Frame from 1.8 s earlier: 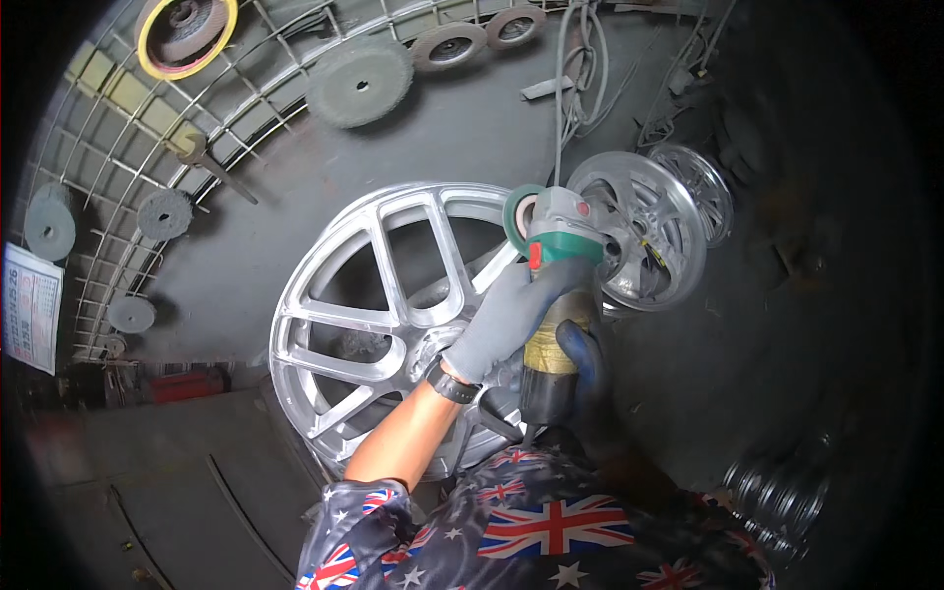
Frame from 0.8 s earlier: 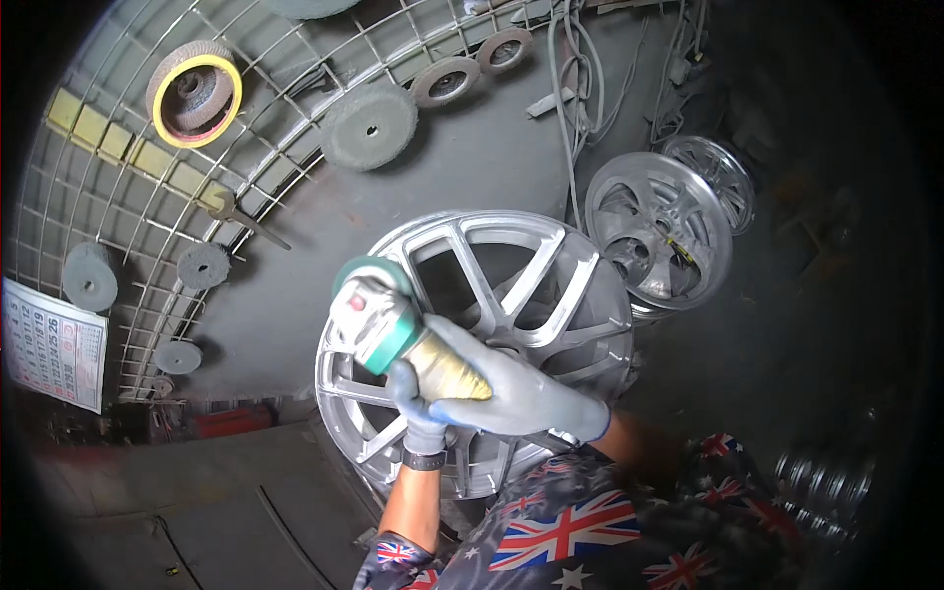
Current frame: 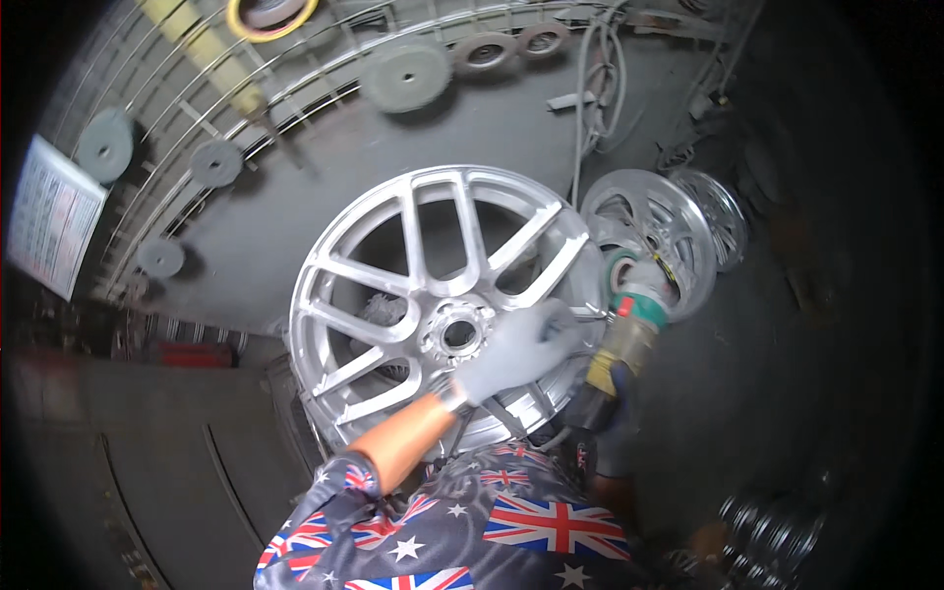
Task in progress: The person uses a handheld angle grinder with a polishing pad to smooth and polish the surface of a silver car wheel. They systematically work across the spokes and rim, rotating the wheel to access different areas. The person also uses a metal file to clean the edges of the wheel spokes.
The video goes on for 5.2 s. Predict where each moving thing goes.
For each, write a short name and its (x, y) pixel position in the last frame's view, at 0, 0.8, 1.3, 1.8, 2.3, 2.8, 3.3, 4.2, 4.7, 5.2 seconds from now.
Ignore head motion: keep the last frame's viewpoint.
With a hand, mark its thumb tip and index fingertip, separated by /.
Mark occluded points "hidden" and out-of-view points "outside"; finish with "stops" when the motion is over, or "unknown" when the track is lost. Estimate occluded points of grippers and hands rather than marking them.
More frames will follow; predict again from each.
green and yellow angle grinder: (627, 336) (688, 410) (707, 413) (503, 332) (373, 382) (488, 274) (435, 305) (477, 272) (398, 318) (466, 254)
left hand: (577, 326)/(565, 320) (323, 285)/(315, 287) (370, 406)/(367, 399) (373, 439)/(378, 437) (389, 397)/(391, 365) (498, 276)/(508, 249) (452, 312)/(457, 283) (482, 273)/(494, 249) (380, 317)/(402, 291) (452, 216)/(486, 208)
right hand: (619, 367)/(600, 358) (688, 440)/(688, 390) (713, 436)/(707, 385) (503, 371)/(500, 323) (388, 417)/(355, 338) (484, 308)/(492, 269) (454, 340)/(446, 262) (483, 311)/(494, 249) (410, 370)/(403, 278) (468, 288)/(473, 237)

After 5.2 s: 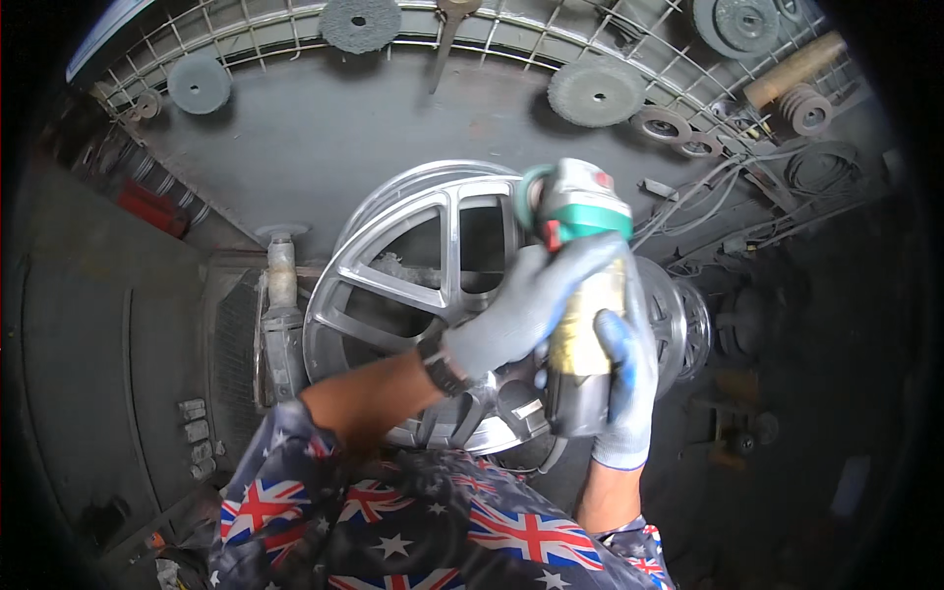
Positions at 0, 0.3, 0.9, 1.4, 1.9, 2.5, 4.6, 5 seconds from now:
green and yellow angle grinder: (587, 280) (613, 288) (539, 274) (612, 328) (519, 276) (486, 279) (517, 290) (596, 342)
left hand: (599, 240)/(612, 248) (652, 240)/(648, 259) (512, 218)/(543, 222) (646, 308)/(635, 314) (497, 267)/(515, 255) (484, 288)/(484, 254) (518, 299)/(532, 279) (606, 351)/(610, 342)
right hand: (608, 321)/(590, 266) (651, 297)/(614, 262) (553, 324)/(575, 234) (618, 352)/(604, 313) (522, 341)/(556, 261) (491, 344)/(536, 258) (523, 343)/(564, 279) (579, 363)/(588, 342)

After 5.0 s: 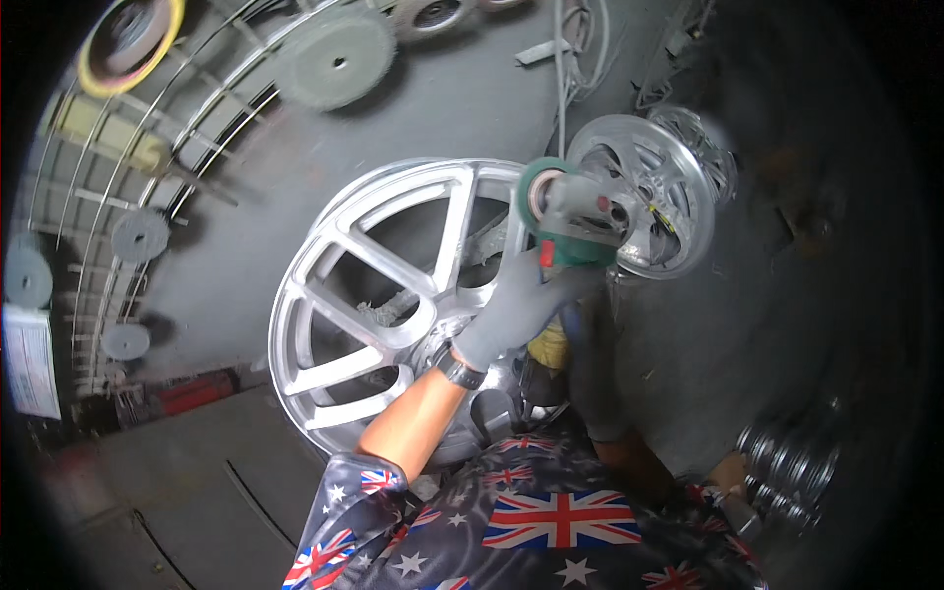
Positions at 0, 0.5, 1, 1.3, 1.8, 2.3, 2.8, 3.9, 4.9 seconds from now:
green and yellow angle grinder: (568, 273) (352, 402) (537, 262) (457, 287) (483, 273) (401, 338) (426, 300) (396, 340) (543, 268)
left hand: (580, 280)/(588, 259) (358, 410)/(368, 344) (555, 266)/(557, 245) (455, 305)/(465, 275) (500, 283)/(503, 249) (416, 354)/(426, 313) (436, 312)/(442, 271) (426, 348)/(430, 311) (557, 272)/(557, 240)
right hand: (559, 311)/(566, 274) (394, 431)/(348, 350) (536, 302)/(544, 252) (462, 349)/(466, 277) (492, 327)/(498, 257) (428, 397)/(413, 308) (429, 364)/(432, 287) (419, 404)/(401, 299) (533, 308)/(542, 269)

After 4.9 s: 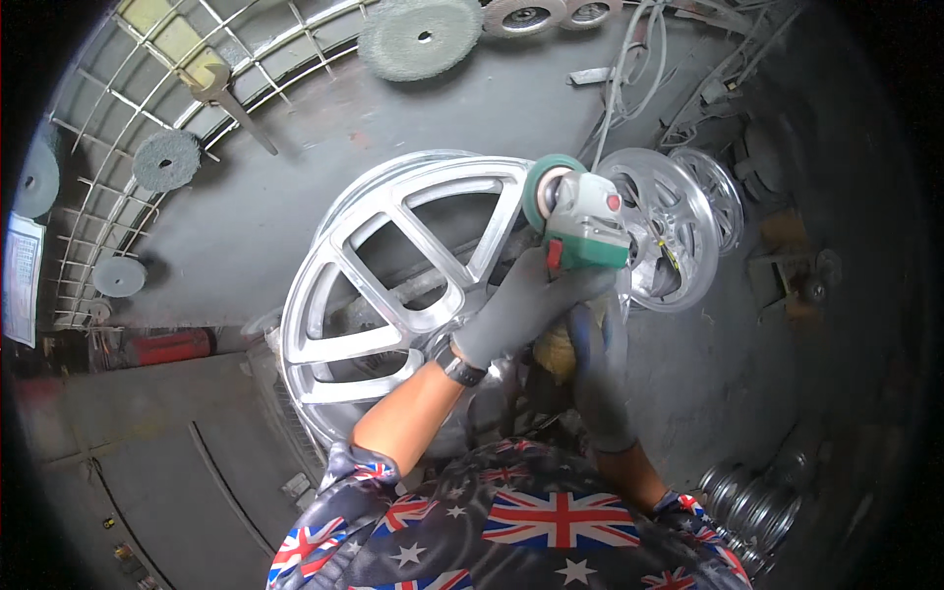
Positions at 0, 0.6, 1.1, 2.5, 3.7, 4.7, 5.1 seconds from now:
green and yellow angle grinder: (575, 277) (563, 277) (647, 364) (585, 356) (448, 306) (433, 316) (452, 303)
left hand: (591, 283)/(591, 254) (568, 287)/(572, 257) (516, 317)/(511, 301) (347, 446)/(354, 444) (456, 333)/(460, 291) (462, 346)/(444, 313) (478, 333)/(464, 299)
right hand: (562, 313)/(570, 279) (545, 322)/(576, 268) (645, 384)/(635, 361) (590, 397)/(573, 346) (456, 373)/(460, 292) (442, 384)/(442, 276) (456, 374)/(469, 269)

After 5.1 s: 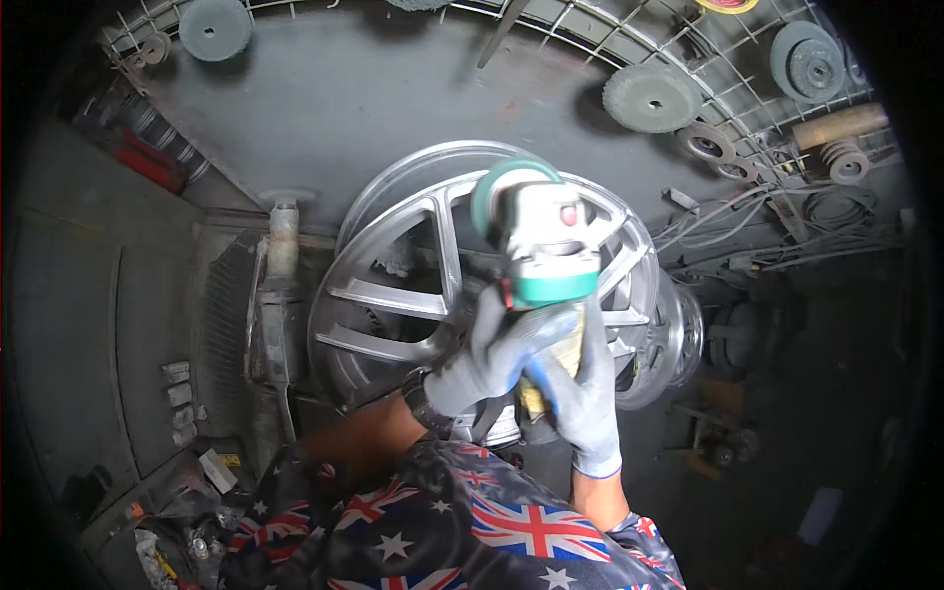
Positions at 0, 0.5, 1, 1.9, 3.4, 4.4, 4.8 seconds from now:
green and yellow angle grinder: (550, 298) (439, 325) (625, 335) (584, 298) (605, 352) (575, 473) (551, 507)
left hand: (550, 334)/(557, 301) (468, 335)/(481, 302) (645, 340)/(650, 325) (584, 325)/(587, 292) (619, 357)/(618, 349) (599, 458)/(576, 470) (526, 477)/(518, 470)
right hand: (533, 360)/(579, 281) (461, 386)/(496, 270) (604, 358)/(629, 327) (570, 345)/(613, 293) (595, 364)/(613, 340) (569, 483)/(567, 459) (565, 515)/(568, 485)

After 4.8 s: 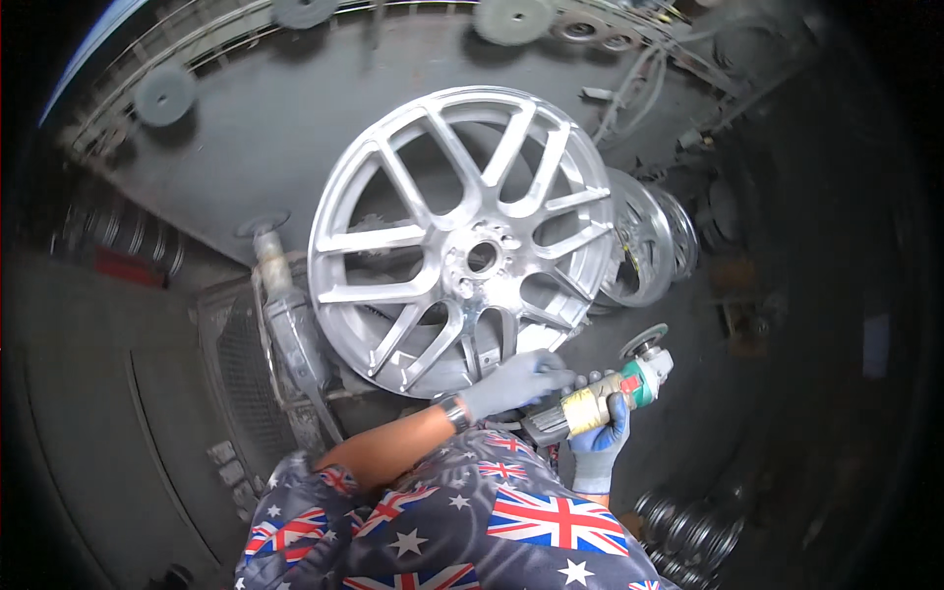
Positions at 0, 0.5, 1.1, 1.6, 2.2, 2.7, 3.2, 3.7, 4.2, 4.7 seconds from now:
green and yellow angle grinder: (605, 398) (641, 401) (674, 466) (666, 461) (673, 427) (696, 367) (678, 288) (710, 320) (705, 356) (706, 336)
silver split-spoke car wheel: (469, 248) (474, 249) (532, 279) (455, 235) (490, 247) (588, 317) (617, 389) (582, 356) (526, 247) (541, 246)
left hand: (567, 376)/(559, 377) (427, 322)/(429, 341) (584, 260)/(569, 250) (521, 113)/(490, 110) (527, 98)/(545, 141) (612, 257)/(604, 232) (620, 419)/(613, 404) (508, 396)/(522, 316) (341, 62)/(390, 88) (363, 99)/(395, 117)
right hand: (622, 399)/(612, 371) (662, 402)/(645, 371) (690, 467)/(684, 449) (680, 462)/(678, 445) (686, 428)/(682, 408) (710, 373)/(697, 342) (706, 281)/(676, 260) (733, 325)/(699, 286) (723, 373)/(695, 315) (725, 350)/(697, 301)

